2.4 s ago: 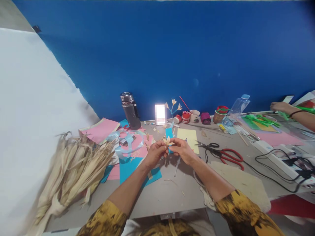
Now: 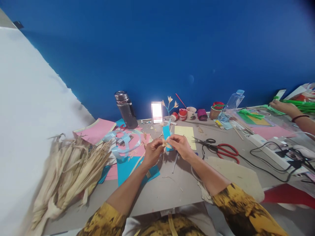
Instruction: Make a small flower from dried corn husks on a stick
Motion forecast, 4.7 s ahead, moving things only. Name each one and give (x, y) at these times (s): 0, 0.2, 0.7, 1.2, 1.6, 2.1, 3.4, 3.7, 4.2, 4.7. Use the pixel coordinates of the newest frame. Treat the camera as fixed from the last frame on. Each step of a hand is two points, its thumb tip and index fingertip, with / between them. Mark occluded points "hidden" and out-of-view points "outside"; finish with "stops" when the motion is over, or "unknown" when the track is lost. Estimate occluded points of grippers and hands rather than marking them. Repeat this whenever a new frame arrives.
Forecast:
small corn husk flower: (166, 144) (165, 143) (165, 143) (165, 142) (166, 143) (170, 146) (171, 147) (171, 146) (168, 144) (161, 137)
blue hot glue gun: (194, 153) (194, 153) (194, 153) (183, 145) (203, 134) (193, 143) (190, 146) (190, 145) (194, 144) (190, 144)
right hand: (167, 140)/(169, 143) (167, 140)/(169, 144) (206, 128)/(205, 131) (185, 153)/(185, 147) (204, 138)/(197, 138) (197, 149)/(191, 152) (192, 150)/(189, 154) (192, 150)/(190, 155) (196, 149)/(192, 153) (192, 149)/(193, 145)

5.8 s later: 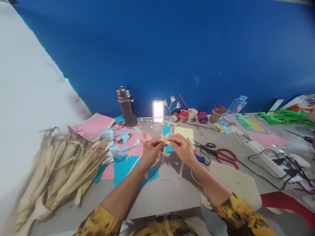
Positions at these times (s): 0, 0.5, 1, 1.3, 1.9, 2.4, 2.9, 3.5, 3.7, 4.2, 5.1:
left hand: (166, 144)/(166, 145) (165, 143)/(165, 146) (166, 145)/(167, 148) (167, 145)/(168, 148) (169, 146)/(169, 148) (167, 144)/(164, 144) (167, 144)/(165, 143) (167, 144)/(166, 143) (166, 144)/(166, 144) (166, 144)/(165, 144) (164, 142)/(160, 141)
right hand: (170, 142)/(167, 142) (168, 143)/(167, 145) (168, 145)/(169, 144) (168, 145)/(168, 144) (168, 145)/(170, 145) (167, 145)/(168, 145) (169, 144)/(171, 147) (169, 145)/(170, 148) (169, 145)/(169, 149) (169, 145)/(167, 147) (170, 144)/(168, 145)

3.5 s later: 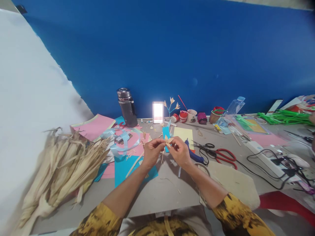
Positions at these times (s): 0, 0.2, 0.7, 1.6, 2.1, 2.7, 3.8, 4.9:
small corn husk flower: (168, 142) (167, 142) (167, 142) (164, 139) (165, 141) (169, 140) (164, 144) (161, 137)
left hand: (166, 144)/(165, 143) (165, 144)/(165, 144) (165, 144)/(164, 144) (163, 142)/(159, 141) (164, 143)/(160, 141) (156, 138)/(159, 140) (165, 147)/(162, 148) (162, 142)/(162, 143)
right hand: (168, 144)/(169, 148) (168, 145)/(168, 149) (168, 145)/(166, 146) (169, 144)/(167, 145) (168, 143)/(168, 148) (173, 143)/(175, 145) (172, 143)/(172, 149) (172, 140)/(173, 147)

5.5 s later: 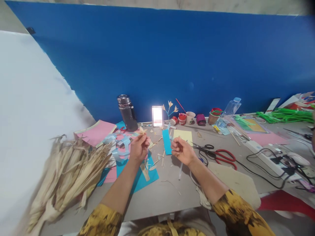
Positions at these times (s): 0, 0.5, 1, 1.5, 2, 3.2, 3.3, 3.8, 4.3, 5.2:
small corn husk flower: (142, 132) (123, 128) (169, 144) (160, 139) (167, 146) (165, 153) (165, 153) (165, 155) (166, 153) (168, 143)
left hand: (147, 135)/(145, 135) (130, 133)/(127, 135) (171, 146)/(169, 146) (160, 142)/(158, 142) (164, 149)/(166, 143) (164, 151)/(162, 149) (164, 151)/(162, 149) (164, 153)/(163, 151) (165, 152)/(163, 150) (164, 148)/(164, 147)
right hand: (177, 138)/(177, 143) (178, 135)/(179, 144) (163, 158)/(161, 156) (178, 137)/(175, 142) (169, 145)/(169, 148) (166, 150)/(166, 153) (165, 150)/(166, 153) (167, 152)/(169, 155) (167, 151)/(166, 154) (172, 142)/(175, 147)

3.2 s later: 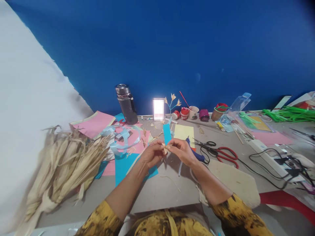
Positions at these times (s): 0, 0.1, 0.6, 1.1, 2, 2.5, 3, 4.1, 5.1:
small corn husk flower: (165, 149) (166, 150) (166, 151) (167, 149) (169, 139) (164, 141) (152, 135) (157, 137) (159, 137)
left hand: (165, 147)/(163, 145) (165, 148)/(163, 145) (164, 150)/(164, 147) (165, 148)/(163, 146) (165, 143)/(164, 143) (163, 144)/(163, 143) (155, 137)/(153, 139) (160, 140)/(157, 143) (162, 142)/(158, 144)
right hand: (167, 147)/(167, 149) (166, 147)/(167, 150) (168, 149)/(169, 151) (167, 148)/(167, 151) (174, 138)/(176, 144) (172, 138)/(174, 145) (176, 134)/(174, 134) (172, 140)/(173, 144) (169, 143)/(168, 146)

